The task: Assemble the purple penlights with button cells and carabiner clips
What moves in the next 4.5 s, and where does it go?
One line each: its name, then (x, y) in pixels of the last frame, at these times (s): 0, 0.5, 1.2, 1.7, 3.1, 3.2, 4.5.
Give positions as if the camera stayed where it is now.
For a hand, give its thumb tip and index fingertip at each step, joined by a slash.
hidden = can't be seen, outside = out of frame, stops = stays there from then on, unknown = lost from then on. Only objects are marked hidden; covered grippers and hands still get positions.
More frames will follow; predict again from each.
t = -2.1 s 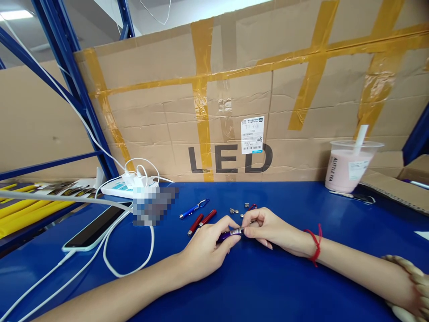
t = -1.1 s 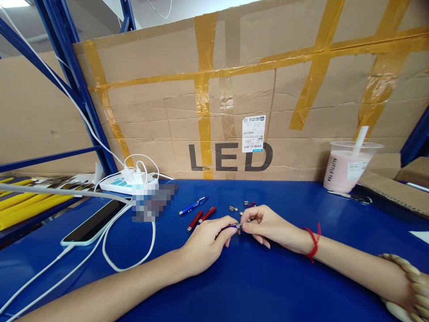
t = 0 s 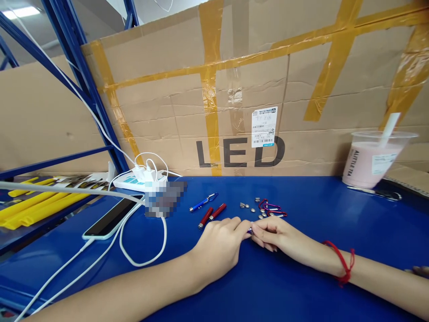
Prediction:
purple penlight: (247, 232) (243, 227) (237, 217) (235, 215) (236, 217) (236, 218) (244, 215)
left hand: (243, 233)/(246, 235) (241, 229)/(242, 236) (240, 216)/(244, 222) (239, 214)/(245, 220) (241, 218)/(244, 221) (242, 219)/(245, 222) (244, 218)/(251, 219)
right hand: (246, 227)/(266, 249) (244, 222)/(256, 247) (248, 218)/(248, 208) (250, 219)/(247, 208) (250, 215)/(245, 213) (250, 216)/(246, 213) (255, 213)/(252, 212)

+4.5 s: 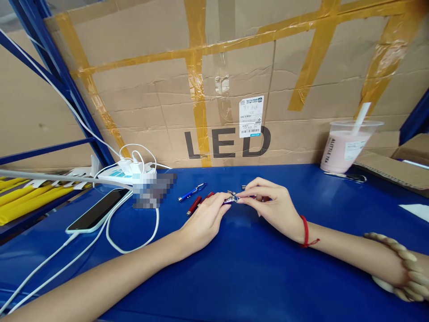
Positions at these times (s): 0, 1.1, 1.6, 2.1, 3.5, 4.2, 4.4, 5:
purple penlight: (229, 200) (232, 210) (231, 213) (230, 214) (226, 209) (225, 213) (225, 211) (224, 209)
left hand: (229, 203)/(236, 203) (233, 212)/(236, 221) (231, 214)/(238, 218) (230, 214)/(237, 221) (232, 210)/(237, 206) (233, 211)/(237, 206) (232, 210)/(236, 205) (232, 208)/(235, 206)
right hand: (238, 198)/(237, 197) (237, 210)/(242, 208) (235, 219)/(238, 218) (236, 220)/(237, 219) (237, 207)/(242, 213) (239, 202)/(245, 210) (239, 203)/(238, 207) (237, 206)/(233, 201)

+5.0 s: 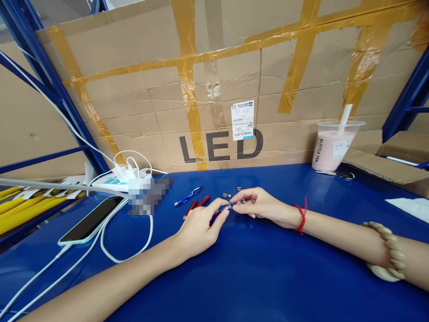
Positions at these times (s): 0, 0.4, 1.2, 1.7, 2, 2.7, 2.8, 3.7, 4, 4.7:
purple penlight: (219, 212) (222, 212) (222, 218) (223, 214) (221, 212) (222, 210) (223, 212) (220, 203) (216, 199) (213, 193)
left hand: (226, 211)/(230, 209) (227, 214)/(232, 212) (228, 218)/(227, 224) (228, 216)/(239, 211) (226, 213)/(236, 209) (224, 211)/(229, 211) (226, 210)/(229, 213) (226, 202)/(228, 194) (221, 198)/(224, 195) (217, 193)/(220, 191)
right hand: (231, 208)/(227, 204) (231, 213)/(230, 208) (229, 218)/(235, 221) (227, 213)/(238, 221) (226, 212)/(238, 219) (224, 207)/(235, 217) (224, 209)/(235, 217) (223, 202)/(226, 197) (222, 211)/(223, 196) (225, 199)/(223, 189)

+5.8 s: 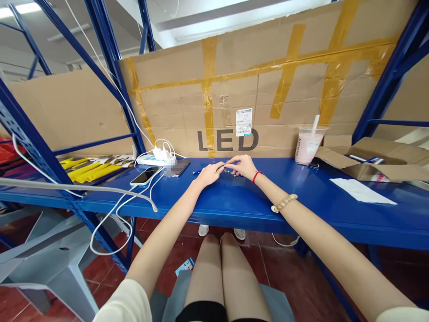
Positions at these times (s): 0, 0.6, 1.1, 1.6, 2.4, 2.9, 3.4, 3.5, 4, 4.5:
right hand: (223, 166)/(225, 166) (228, 172)/(232, 175) (229, 170)/(229, 174) (228, 166)/(227, 169) (224, 164)/(224, 168) stops

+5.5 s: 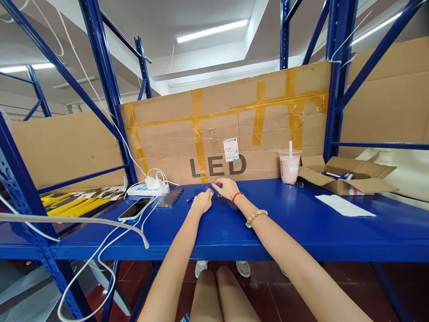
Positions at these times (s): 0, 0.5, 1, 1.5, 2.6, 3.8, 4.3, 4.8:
left hand: (215, 196)/(211, 193) (213, 195)/(210, 193) (211, 195)/(212, 191) (214, 196)/(217, 196) (213, 195)/(215, 196) (216, 200)/(215, 201) (216, 199)/(217, 200) (217, 200)/(219, 200)
right hand: (212, 185)/(215, 188) (210, 190)/(213, 191) (209, 192)/(210, 191) (215, 192)/(219, 192) (213, 194)/(215, 194) (213, 198)/(217, 198) stops

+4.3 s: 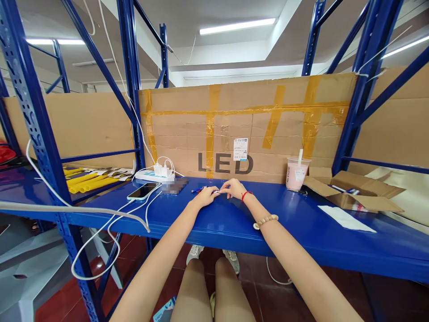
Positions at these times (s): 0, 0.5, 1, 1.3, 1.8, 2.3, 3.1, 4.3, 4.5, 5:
right hand: (218, 190)/(221, 192) (220, 189)/(223, 193) (221, 188)/(222, 194) (221, 188)/(222, 193) (221, 188)/(221, 192) (221, 189)/(221, 193) (221, 188)/(220, 192) (220, 184)/(219, 188) (220, 185)/(219, 189) (222, 183)/(220, 183)

